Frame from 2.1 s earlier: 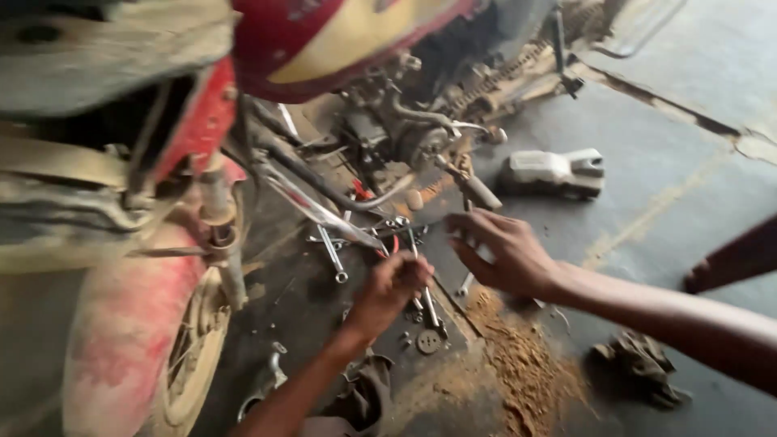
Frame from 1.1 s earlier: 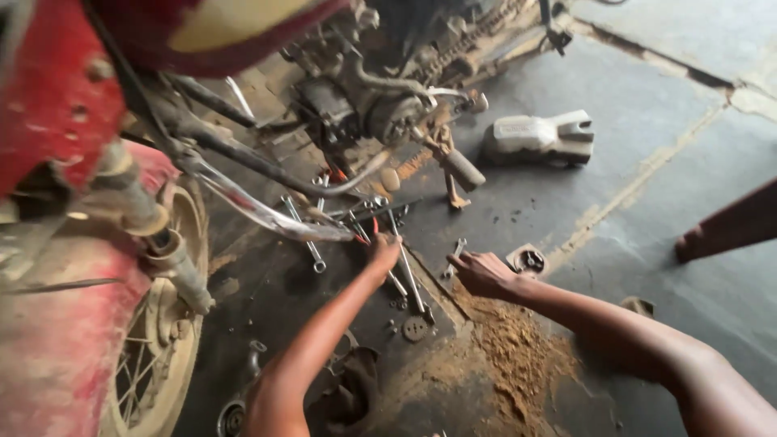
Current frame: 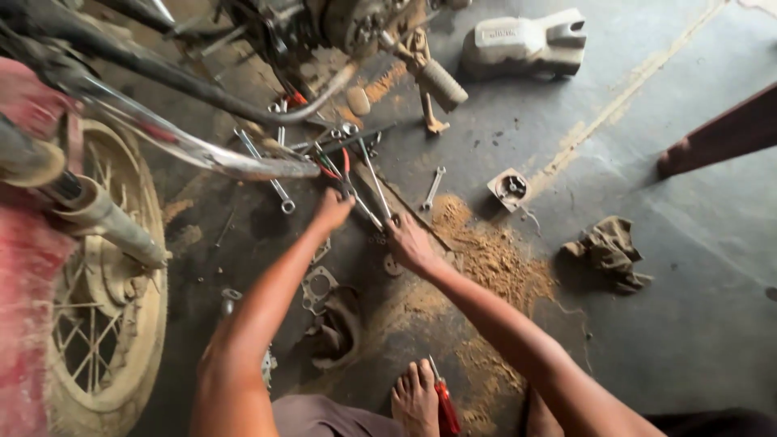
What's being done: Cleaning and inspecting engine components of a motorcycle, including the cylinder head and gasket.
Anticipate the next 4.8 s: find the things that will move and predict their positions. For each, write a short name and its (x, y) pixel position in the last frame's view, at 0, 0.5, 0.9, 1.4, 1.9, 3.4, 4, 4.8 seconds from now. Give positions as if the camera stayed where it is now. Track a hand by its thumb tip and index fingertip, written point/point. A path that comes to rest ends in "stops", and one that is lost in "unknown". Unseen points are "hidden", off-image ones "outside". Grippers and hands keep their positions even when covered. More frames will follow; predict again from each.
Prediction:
grey metal cylinder head gasket: (318, 289) (318, 289) (318, 289) (318, 289) (318, 289) (318, 289) (312, 292) (328, 311)
dark brown cloth rag: (336, 330) (336, 330) (336, 330) (336, 330) (336, 330) (338, 334) (289, 337) (296, 312)
left hand: (353, 197)/(342, 197) (356, 222)/(344, 217) (365, 230)/(358, 225) (369, 251)/(363, 241) (367, 265)/(367, 256) (333, 332)/(328, 323) (293, 319)/(290, 302) (299, 291)/(301, 300)
right hand: (394, 241)/(387, 217) (398, 253)/(390, 236) (390, 263)/(387, 241) (390, 262)/(389, 243) (382, 273)/(382, 259) (337, 322)/(338, 306) (325, 311)/(318, 297) (330, 338)/(330, 305)

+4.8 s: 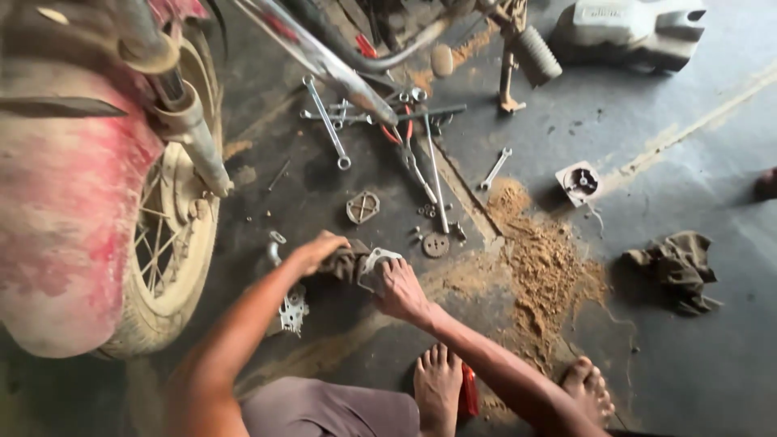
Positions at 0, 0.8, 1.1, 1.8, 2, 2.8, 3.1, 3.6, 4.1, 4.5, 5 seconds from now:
grey metal cylinder head gasket: (379, 268) (404, 185) (430, 181) (440, 169) (438, 165) (445, 171) (454, 164) (444, 179) (445, 181) (446, 184) (453, 177)
dark brown cloth rag: (346, 263) (388, 202) (393, 199) (417, 197) (413, 194) (409, 167) (377, 165) (416, 184) (393, 156) (414, 201) (425, 195)
left hand: (349, 245)/(349, 254) (390, 204)/(377, 189) (388, 190)/(374, 177) (400, 187)/(412, 182) (412, 203)/(418, 180) (404, 145)/(404, 136) (353, 138)/(369, 136) (430, 179)/(425, 177) (381, 141)/(382, 137) (417, 195)/(413, 174) (433, 176)/(429, 178)
right hand: (375, 296)/(380, 263) (415, 212)/(434, 191) (437, 201)/(435, 198) (453, 193)/(450, 181) (451, 192)/(447, 181) (446, 192)/(448, 170) (465, 186)/(471, 154) (452, 195)/(464, 153) (461, 198)/(469, 154) (460, 193)/(479, 144) (456, 192)/(457, 201)

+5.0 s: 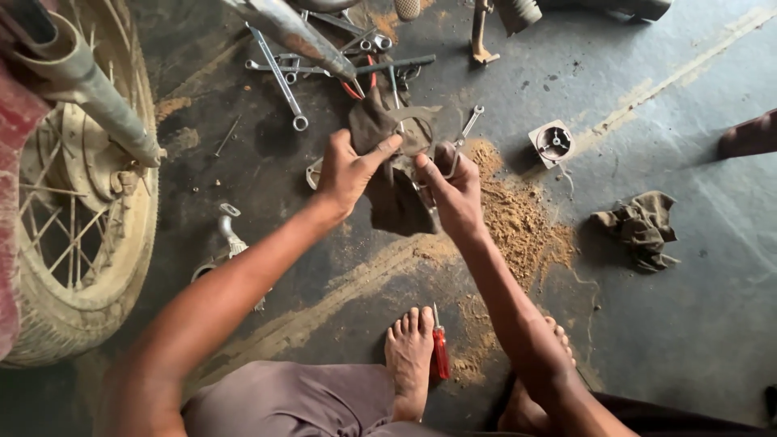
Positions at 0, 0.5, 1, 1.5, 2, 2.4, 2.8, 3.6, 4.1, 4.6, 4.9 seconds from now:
grey metal cylinder head gasket: (420, 146) (401, 155) (403, 159) (388, 169) (406, 151) (405, 158) (416, 144) (410, 152) (412, 159) (423, 145) (419, 147)
dark brown cloth rag: (391, 164) (352, 132) (377, 150) (361, 152) (357, 144) (361, 146) (373, 152) (372, 151) (371, 150) (358, 156) (358, 157)
left hand: (399, 143)/(395, 145) (337, 151)/(349, 129) (390, 149)/(388, 127) (381, 139)/(379, 138) (349, 143)/(365, 137) (379, 160)/(377, 145) (345, 151)/(361, 149) (381, 165)/(380, 146) (368, 139)/(362, 128) (341, 157)/(356, 153) (342, 155)/(353, 134)
right hand: (424, 161)/(426, 170) (415, 172)/(422, 181) (410, 165)/(409, 164) (402, 174)/(394, 183) (420, 159)/(415, 169) (418, 165)/(418, 176) (433, 152)/(434, 163) (429, 158)/(427, 166) (423, 163)/(425, 176) (439, 155)/(436, 164) (434, 159)/(434, 169)

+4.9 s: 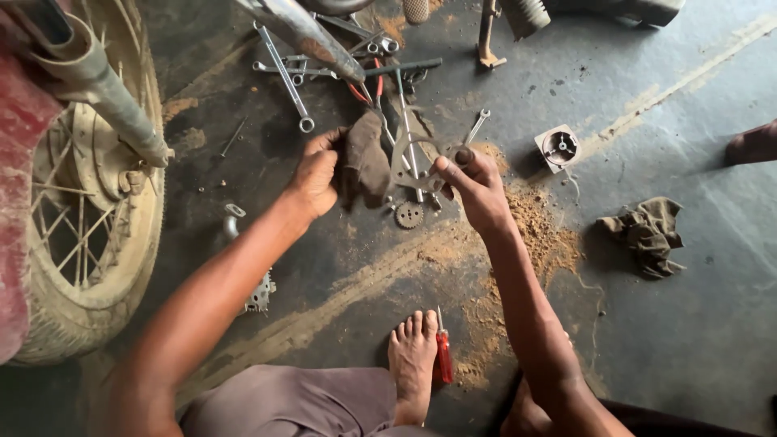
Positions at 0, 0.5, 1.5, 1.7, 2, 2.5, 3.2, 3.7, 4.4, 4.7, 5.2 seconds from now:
grey metal cylinder head gasket: (426, 152) (418, 145) (415, 139) (415, 144) (411, 160) (408, 163) (413, 164) (420, 164) (417, 168) (418, 169) (432, 164)
dark brown cloth rag: (364, 160) (390, 180) (388, 179) (402, 189) (391, 173) (381, 177) (359, 182) (383, 185) (374, 189) (382, 190) (386, 166)
left hand: (348, 158)/(359, 137) (400, 183)/(401, 168) (385, 150)/(384, 144) (403, 172)/(401, 153) (379, 142)/(373, 129) (359, 137)/(357, 127) (354, 114)/(359, 131) (349, 137)/(377, 145) (385, 149)/(388, 143) (378, 148)/(388, 143) (374, 150)/(378, 142)
right hand: (441, 164)/(440, 174) (429, 169)/(430, 175) (426, 166)/(415, 169) (434, 162)/(422, 173) (427, 165)/(417, 179) (425, 169)/(420, 184) (445, 163)/(440, 180) (447, 162)/(445, 184) (439, 167)/(438, 188) (440, 166)/(438, 188) (457, 162)/(453, 183)

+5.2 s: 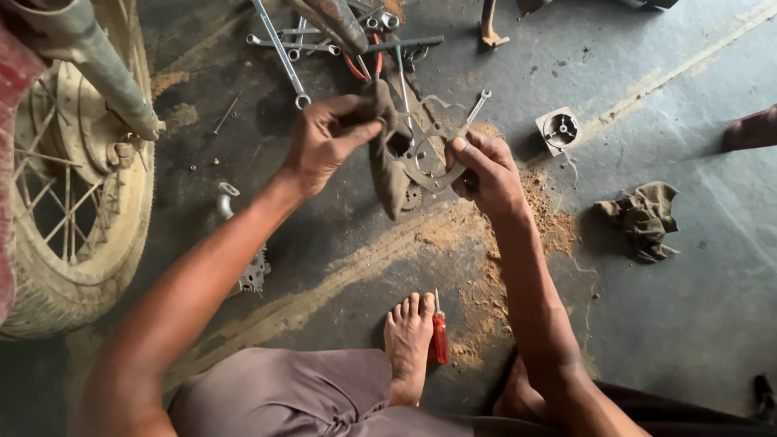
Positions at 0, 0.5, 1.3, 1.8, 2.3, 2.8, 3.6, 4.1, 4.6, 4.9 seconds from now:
grey metal cylinder head gasket: (433, 146) (416, 161) (414, 162) (428, 151) (418, 153) (417, 147) (423, 136) (430, 136) stops
dark brown cloth rag: (387, 146) (373, 155) (388, 170) (366, 146) (375, 192) (348, 135) (388, 161) (397, 140) (392, 148) (386, 165)
left hand: (376, 129)/(379, 121) (384, 130)/(386, 123) (390, 140)/(392, 133) (361, 101)/(370, 92) (400, 126)/(402, 133) (330, 91)/(341, 103) (404, 153)/(397, 136) (393, 132)/(396, 137) (414, 131)/(408, 132) (386, 121)/(387, 129)
right hand: (459, 143)/(454, 165) (446, 151)/(443, 174) (447, 151)/(445, 176) (462, 144)/(458, 167) (453, 148)/(450, 173) (453, 147)/(448, 170) (439, 149)/(427, 163) (445, 150)/(431, 166) (439, 156)/(429, 170) (454, 149)/(438, 166)

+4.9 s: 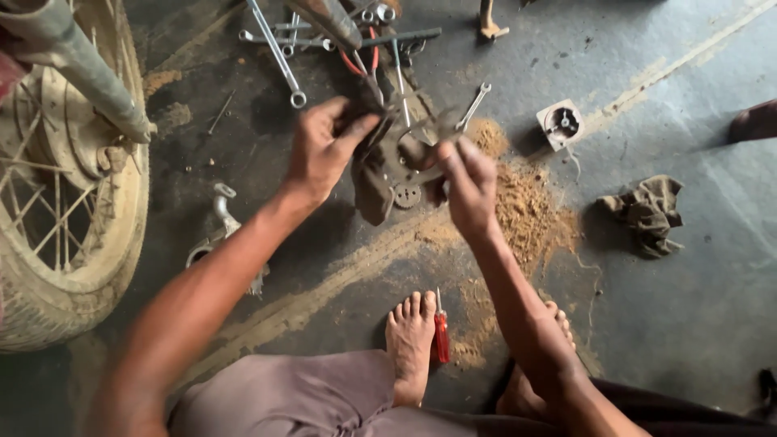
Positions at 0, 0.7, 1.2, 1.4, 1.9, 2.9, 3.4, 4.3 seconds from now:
grey metal cylinder head gasket: (425, 143) (409, 142) (400, 158) (402, 163) (401, 163) (401, 164) (400, 163) (396, 155)
dark brown cloth rag: (378, 168) (382, 195) (369, 220) (380, 230) (380, 228) (377, 229) (375, 227) (384, 220)
left hand: (377, 123)/(379, 131) (383, 160)/(411, 138) (402, 146)/(398, 165) (400, 131)/(399, 156) (400, 130)/(399, 161) (405, 134)/(406, 148) (404, 130)/(405, 148) (384, 121)/(390, 146)
right hand: (447, 151)/(431, 167) (445, 154)/(425, 161) (421, 166)/(431, 133) (413, 170)/(416, 151) (415, 166)/(412, 155) (416, 160)/(414, 156) (415, 164)/(413, 155) (425, 169)/(413, 144)

